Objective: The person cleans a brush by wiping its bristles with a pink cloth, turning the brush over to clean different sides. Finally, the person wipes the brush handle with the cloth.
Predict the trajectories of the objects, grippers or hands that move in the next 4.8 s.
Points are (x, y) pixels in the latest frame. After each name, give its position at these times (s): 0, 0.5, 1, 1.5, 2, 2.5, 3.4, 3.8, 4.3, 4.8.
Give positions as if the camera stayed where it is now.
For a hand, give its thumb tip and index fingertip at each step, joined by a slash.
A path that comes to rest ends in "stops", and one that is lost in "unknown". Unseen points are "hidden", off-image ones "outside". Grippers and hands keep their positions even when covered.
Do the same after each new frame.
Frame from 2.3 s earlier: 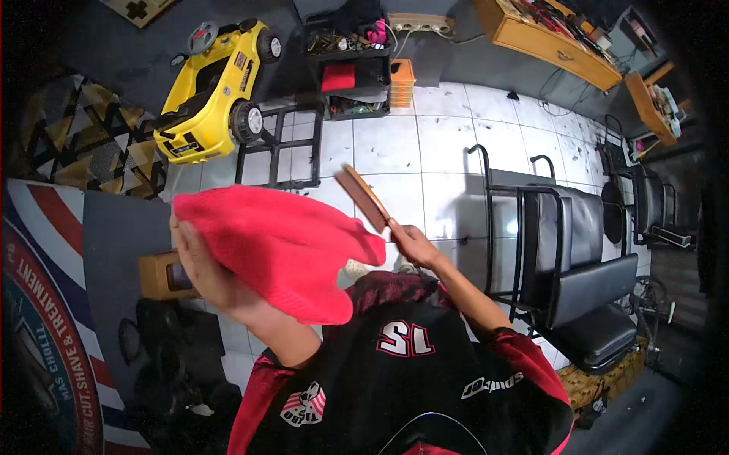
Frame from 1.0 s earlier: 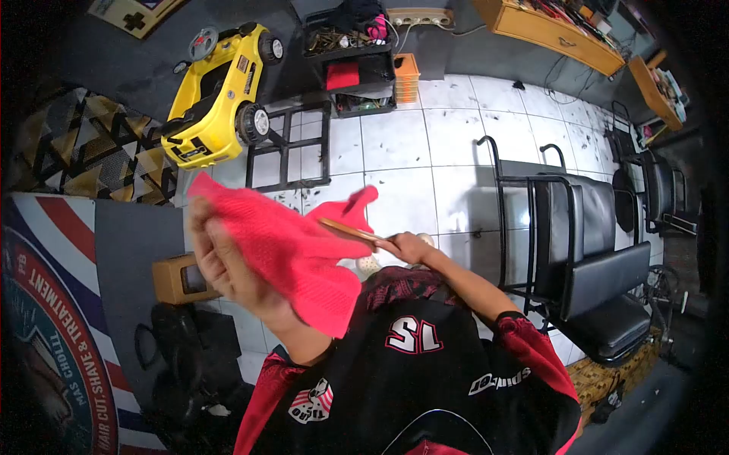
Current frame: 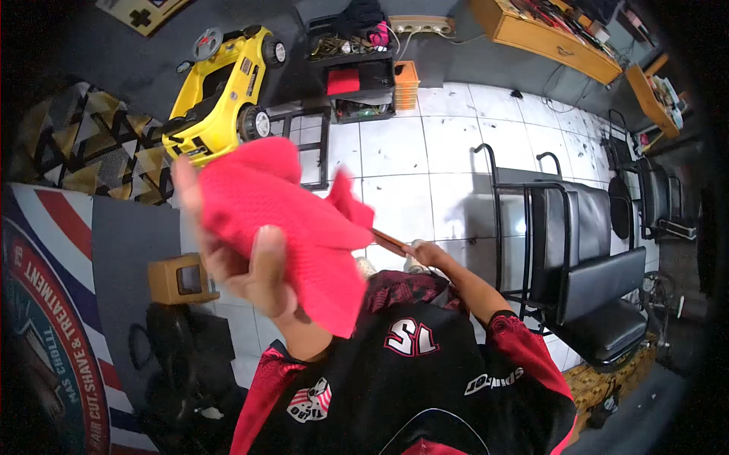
pink cloth: (292, 227) (316, 220) (294, 245) (338, 208) (274, 232) (319, 202) (310, 201) (272, 224) (291, 195) (266, 232)
wooden brush: (391, 243) (382, 174) (399, 242) (385, 181) (405, 247) (351, 188) (347, 180) (402, 248) (366, 175) (414, 260)
left hand: (275, 225)/(184, 167) (335, 216)/(238, 161) (277, 241)/(205, 178) (359, 209)/(269, 147) (246, 226)/(175, 179) (331, 221)/(238, 153) (325, 219)/(230, 151) (241, 233)/(179, 176) (300, 202)/(216, 187) (236, 230)/(191, 210)
right hand: (406, 250)/(418, 255) (408, 203)/(405, 239) (409, 250)/(424, 255) (404, 223)/(391, 254) (413, 253)/(427, 260) (379, 232)/(376, 254) (378, 233)/(372, 263) (414, 254)/(424, 257) (390, 216)/(384, 252) (418, 262)/(432, 259)

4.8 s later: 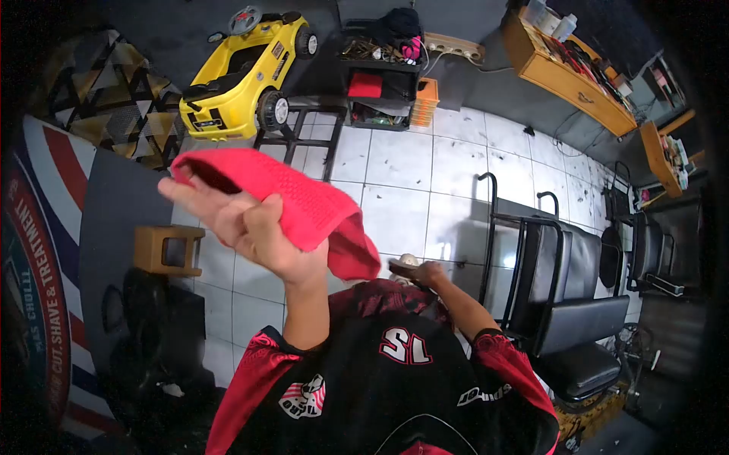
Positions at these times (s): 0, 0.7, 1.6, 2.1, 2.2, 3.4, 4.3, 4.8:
pink cloth: (294, 205) (303, 180) (292, 190) (306, 202) (315, 183) (349, 169) (368, 191) (351, 199)
wooden brush: (404, 271) hidden (360, 257) (391, 222) (387, 188) hidden (369, 212) (408, 232)
left hand: (263, 196)/(221, 165) (326, 185)/(211, 183) (276, 193)/(253, 165) (293, 194)/(207, 188) (326, 186)/(238, 169) (358, 175)/(280, 122) (367, 199)/(316, 108) (326, 202)/(283, 112)
right hand: (408, 273)/(422, 273) (369, 256)/(370, 260) (359, 255)/(372, 270) (406, 239)/(415, 251) (407, 217)/(401, 244) (373, 232)/(371, 254) (377, 228)/(375, 252) (418, 244)/(423, 259)

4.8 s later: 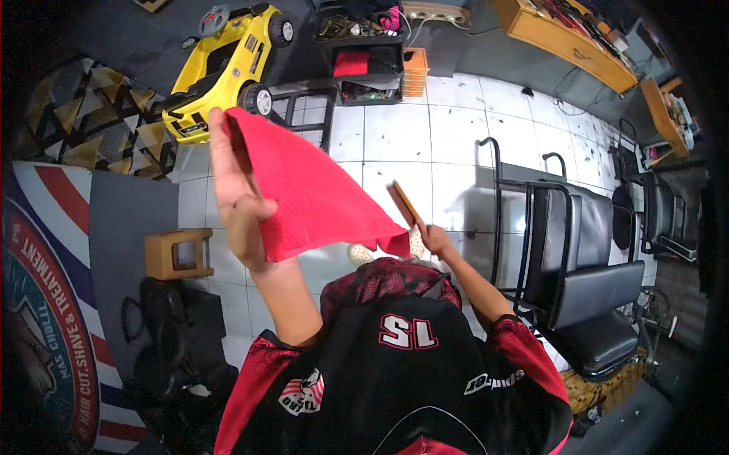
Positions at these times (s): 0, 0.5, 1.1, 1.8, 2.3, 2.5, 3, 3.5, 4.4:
pink cloth: (308, 193) (325, 199) (352, 208) (364, 197) (382, 194) (350, 201) (362, 187) (351, 192) (348, 169)
wooden brush: (407, 208) (358, 195) (385, 158) (415, 215) (386, 195) (404, 223) (384, 150) (411, 224) (397, 222)
left hand: (273, 205)/(229, 115) (308, 208)/(250, 104) (338, 212)/(301, 116) (340, 229)/(301, 123) (345, 215)/(334, 121) (291, 213)/(259, 127) (331, 160)/(334, 162) (321, 176)/(289, 198) (316, 162)/(287, 111)
right hand: (418, 221)/(425, 235) (376, 211)/(380, 219) (412, 191)/(410, 223) (422, 225)/(430, 239) (392, 206)/(394, 218) (417, 231)/(427, 240) (411, 200)/(400, 230) (424, 235)/(434, 247) (413, 229)/(422, 240)

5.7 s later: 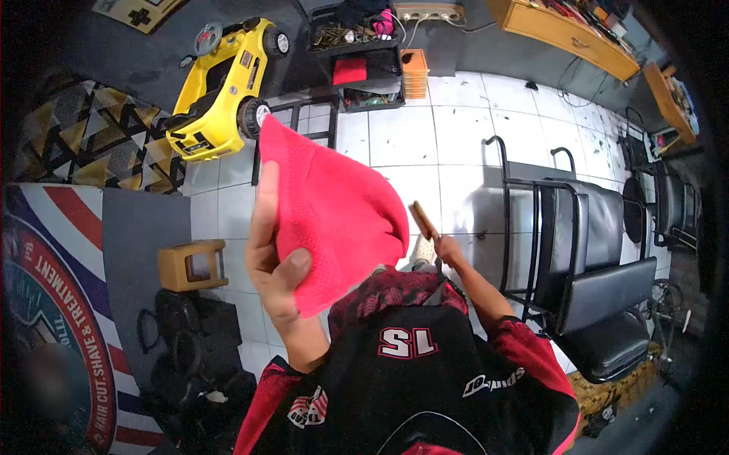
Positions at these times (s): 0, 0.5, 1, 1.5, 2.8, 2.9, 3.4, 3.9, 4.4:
pink cloth: (334, 216) (345, 238) (344, 226) (333, 246) (310, 216) (310, 214) (309, 226) (291, 232) (295, 226)
wooden brush: (424, 222) (353, 199) (417, 198) (349, 209) (393, 220) (397, 205) (327, 206) (403, 215) (326, 217)
left hand: (308, 249)/(275, 171) (305, 234)/(311, 192) (293, 232)/(294, 192) (295, 237)/(298, 194) (266, 247)/(230, 175) (271, 247)/(236, 175) (288, 257)/(244, 170) (246, 286)/(192, 198) (242, 246)/(206, 182)
right hand: (432, 231)/(438, 248) (389, 226)/(389, 234) (428, 217)/(428, 236) (383, 232)/(385, 241) (407, 229)/(416, 241) (407, 218)/(414, 230) (358, 230)/(363, 228) (415, 228)/(423, 239) (363, 237)/(363, 238)

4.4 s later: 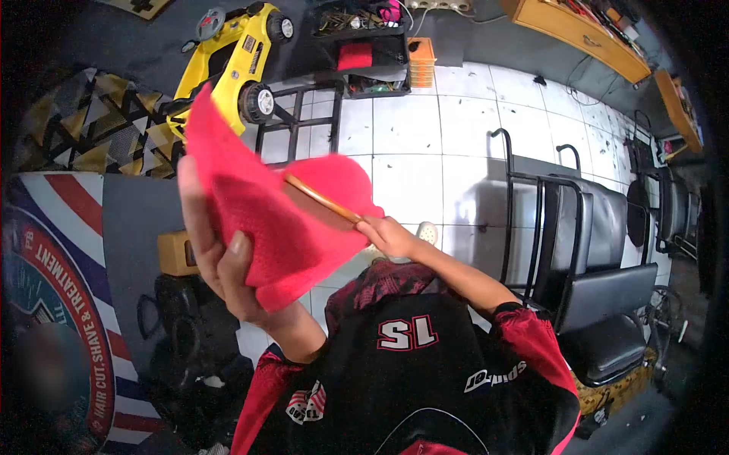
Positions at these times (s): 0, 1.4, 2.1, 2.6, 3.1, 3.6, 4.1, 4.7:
pink cloth: (285, 216) (229, 230) (173, 254) (244, 226) (196, 244) (281, 230) (311, 213) (331, 217)
wooden brush: (323, 205) (399, 217) (385, 236) (336, 175) (372, 227) (314, 156) (340, 154) (332, 217)
left hand: (228, 237)/(195, 170) (179, 235)/(141, 206) (143, 268)/(116, 233) (187, 218)/(158, 220) (140, 264)/(126, 256) (242, 215)/(218, 204) (270, 204)/(259, 206) (381, 223)/(384, 225)
right hand: (361, 226)/(361, 227) (413, 230)/(423, 235) (395, 235)/(402, 238) (367, 206)/(371, 226) (395, 234)/(394, 230) (319, 240)/(323, 206) (353, 222)/(362, 217) (381, 243)/(385, 234)

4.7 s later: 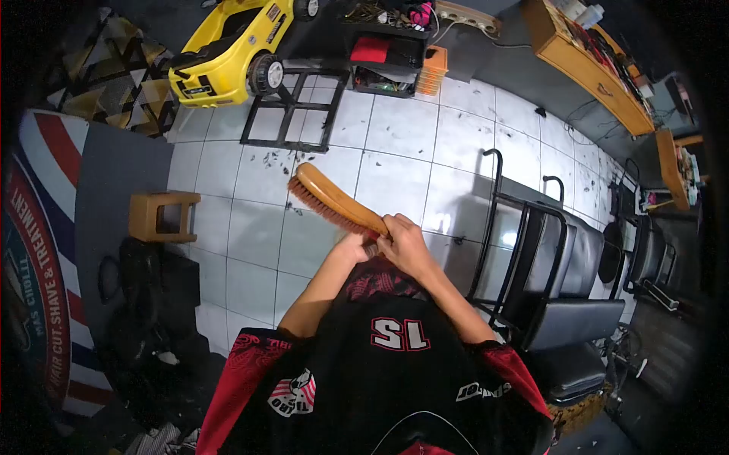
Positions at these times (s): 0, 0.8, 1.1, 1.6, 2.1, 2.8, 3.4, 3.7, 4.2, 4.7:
pink cloth: (342, 204) (382, 218) (338, 144) (353, 182) (309, 193) (325, 187) (294, 215) (291, 205) (292, 191) (259, 182)
wooden brush: (337, 205) (388, 166) (392, 222) (394, 144) (404, 226) (339, 176) (365, 175) (324, 204) (396, 199) (354, 219)
left hand: (379, 219)/(381, 221) (360, 152)/(374, 153) (259, 93)/(278, 81) (317, 118)/(330, 111) (229, 131)/(259, 116) (266, 126)/(285, 108) (215, 180)/(231, 153) (221, 170)/(230, 139) (215, 165)/(223, 141) (174, 169)/(206, 151)
right hand: (383, 239)/(388, 231) (408, 214)/(396, 232) (404, 236)/(409, 239) (408, 207)/(400, 224) (407, 231)/(417, 238) (369, 209)/(369, 220) (391, 211)/(390, 231) (360, 224)/(361, 234) (409, 220)/(414, 229) (370, 226)/(375, 230)

